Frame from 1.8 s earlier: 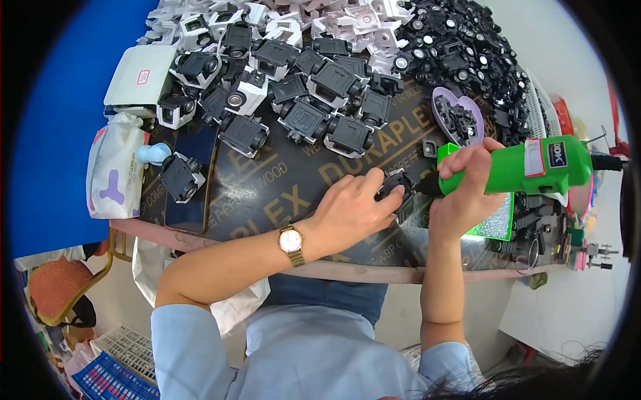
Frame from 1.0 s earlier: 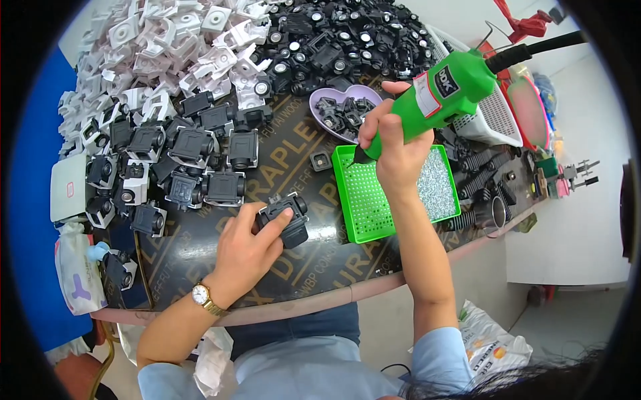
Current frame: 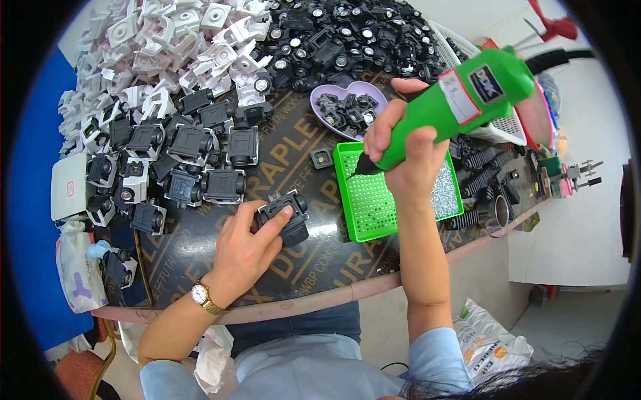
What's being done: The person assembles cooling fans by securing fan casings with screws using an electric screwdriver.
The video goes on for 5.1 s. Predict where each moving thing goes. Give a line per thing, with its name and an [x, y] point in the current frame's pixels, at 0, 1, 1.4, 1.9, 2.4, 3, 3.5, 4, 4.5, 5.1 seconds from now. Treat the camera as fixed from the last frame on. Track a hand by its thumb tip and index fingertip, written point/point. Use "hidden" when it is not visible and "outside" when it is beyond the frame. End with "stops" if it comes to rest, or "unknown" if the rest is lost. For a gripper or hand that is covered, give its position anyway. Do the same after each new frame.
green electric screwdriver: [451, 105] [507, 133] [513, 151] [445, 99] [423, 94] [498, 158] [459, 228] [459, 231] [440, 236] [371, 227]
black and white plastic casing: [283, 220] [285, 217] [282, 214] [282, 214] [289, 217] [300, 223] [303, 231] [299, 227] [301, 228] [302, 221]
left hand: [273, 240]/[291, 212] [255, 250]/[288, 218] [366, 210]/[366, 192] [331, 255]/[351, 227] [257, 244]/[261, 217] [301, 243]/[295, 203] [297, 251]/[293, 219] [298, 248]/[288, 213] [298, 250]/[291, 215] [305, 244]/[300, 198]
right hand: [429, 131]/[401, 81] [497, 122]/[479, 96] [523, 161]/[479, 103] [404, 105]/[406, 76] [366, 111]/[388, 77] [522, 194]/[475, 95] [474, 314]/[434, 167] [480, 318]/[449, 171] [445, 331]/[426, 185] [371, 325]/[320, 151]

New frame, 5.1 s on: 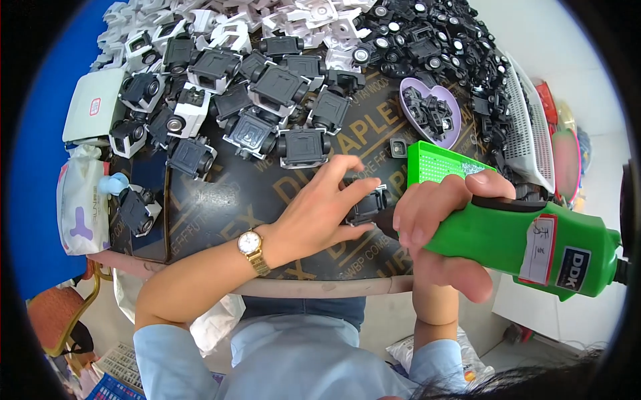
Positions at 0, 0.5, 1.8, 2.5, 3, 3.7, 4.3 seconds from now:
green electric screwdriver: [511, 240] [488, 239] [546, 173] [536, 178] [541, 223] [532, 221] [525, 210]
black and white plastic casing: [366, 204] [370, 204] [364, 215] [364, 217] [364, 203] [352, 228] [365, 245]
left hand: [362, 228]/[377, 183] [368, 225]/[379, 184] [357, 237]/[382, 201] [357, 241]/[381, 191] [376, 231]/[382, 183] [335, 180]/[367, 236] [365, 234]/[374, 228]
right hand: [480, 320]/[477, 160] [418, 289]/[422, 180] [536, 174]/[522, 127] [498, 169]/[509, 130] [533, 263]/[514, 164] [514, 249]/[493, 165] [495, 234]/[491, 160]

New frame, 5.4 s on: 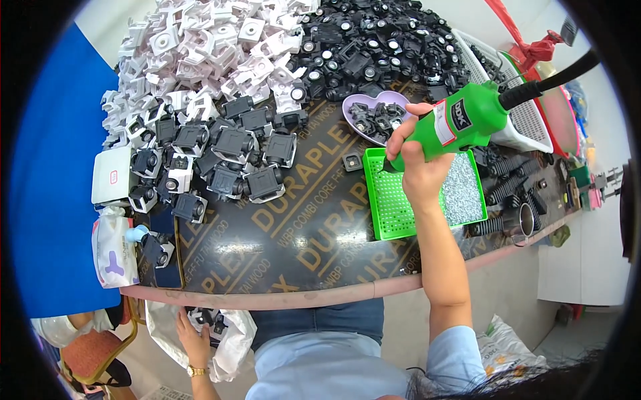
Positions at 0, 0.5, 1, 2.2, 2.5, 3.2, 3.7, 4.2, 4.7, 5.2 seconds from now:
green electric screwdriver: hidden [444, 128] [490, 177] [480, 187] [480, 187] [482, 180] [416, 135] [375, 121] [391, 136] [388, 130]
black and white plastic casing: [263, 183] [263, 183] [263, 183] [263, 183] [264, 183] [299, 213] [321, 215] stops
left hand: [204, 329]/[180, 308] [246, 307]/[242, 288] [356, 213]/[360, 191] [342, 222]/[342, 193] [266, 202]/[259, 177] [292, 238]/[292, 222] [311, 229]/[324, 211] [309, 228]/[323, 208] stops

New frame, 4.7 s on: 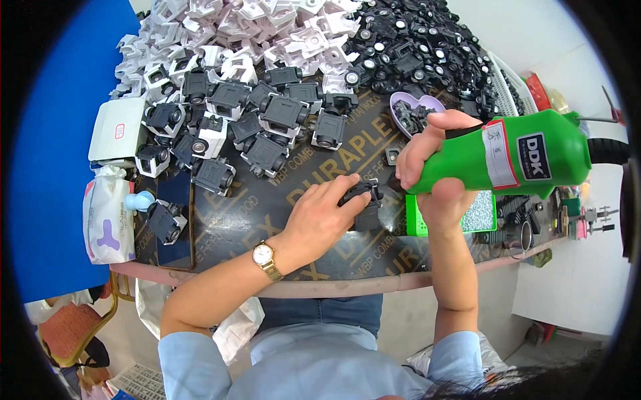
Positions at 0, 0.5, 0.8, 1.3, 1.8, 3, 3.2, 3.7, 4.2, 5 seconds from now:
green electric screwdriver: [496, 155] [489, 148] [495, 147] [477, 139] [454, 135] [525, 191] [533, 179] [501, 157] [497, 157] [515, 165]
right hand: [438, 192]/[430, 113] [423, 181]/[430, 106] [447, 183]/[429, 99] [403, 176]/[409, 106] [397, 175]/[396, 105] [543, 232]/[516, 139] [534, 190]/[517, 140] [481, 162]/[475, 127] [472, 158]/[471, 130] [492, 164]/[489, 128]

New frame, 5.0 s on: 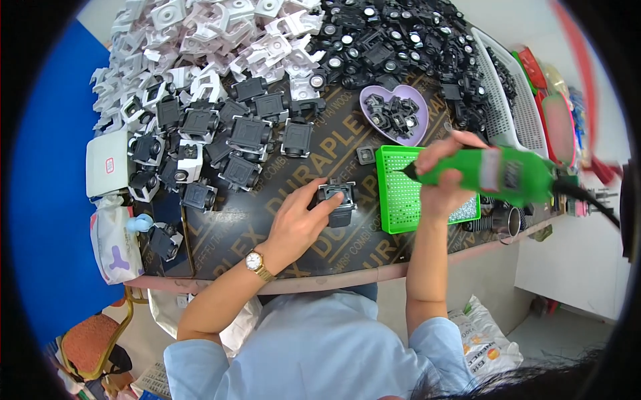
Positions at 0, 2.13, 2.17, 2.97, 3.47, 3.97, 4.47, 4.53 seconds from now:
green electric screwdriver: [483, 173] [483, 172] [487, 167] [451, 150] [464, 188] [429, 177] stops
black and white plastic casing: [335, 202] [351, 210] [350, 209] [344, 206] [345, 203] stops
left hand: [322, 215]/[341, 196] [338, 223]/[357, 205] [338, 223]/[357, 204] [335, 224]/[348, 198] [341, 224]/[349, 199] stops
right hand: [452, 177]/[457, 129] [426, 163]/[444, 126] [439, 155]/[456, 122] [401, 147]/[427, 127] [430, 209]/[418, 137] [377, 184]/[389, 159] [375, 167]/[398, 150] [375, 171]/[395, 148]

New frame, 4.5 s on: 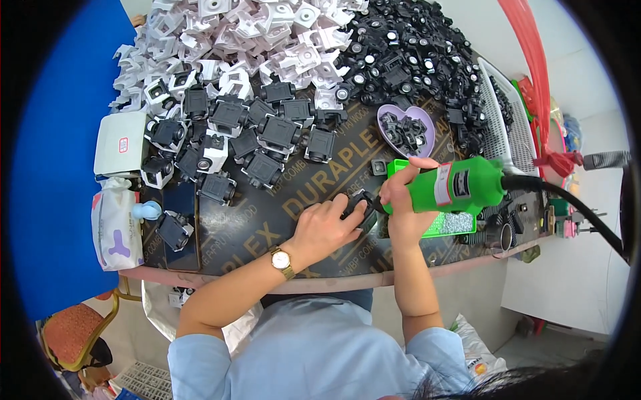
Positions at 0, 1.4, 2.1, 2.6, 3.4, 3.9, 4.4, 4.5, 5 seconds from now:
green electric screwdriver: [443, 188] [469, 184] [444, 209] [414, 225] [458, 224] [480, 188] [478, 195] [481, 194] [493, 197]
black and white plastic casing: [361, 210] [357, 210] [357, 205] [356, 208] [359, 207] [240, 312] [187, 308] [188, 304] hidden
left hand: [353, 229]/[363, 206] [347, 227]/[362, 203] [350, 226]/[363, 202] [355, 229]/[361, 203] [353, 225]/[362, 201] [224, 310]/[244, 278] [190, 315]/[181, 300] [194, 314]/[180, 297] [367, 252]/[378, 228]
right hand: [394, 179]/[412, 161] [426, 178]/[447, 158] [401, 233]/[400, 170] [357, 213]/[384, 193] [428, 244]/[425, 183] [449, 182]/[460, 157] [453, 201]/[456, 157] [455, 202]/[460, 158] [473, 198]/[477, 161]

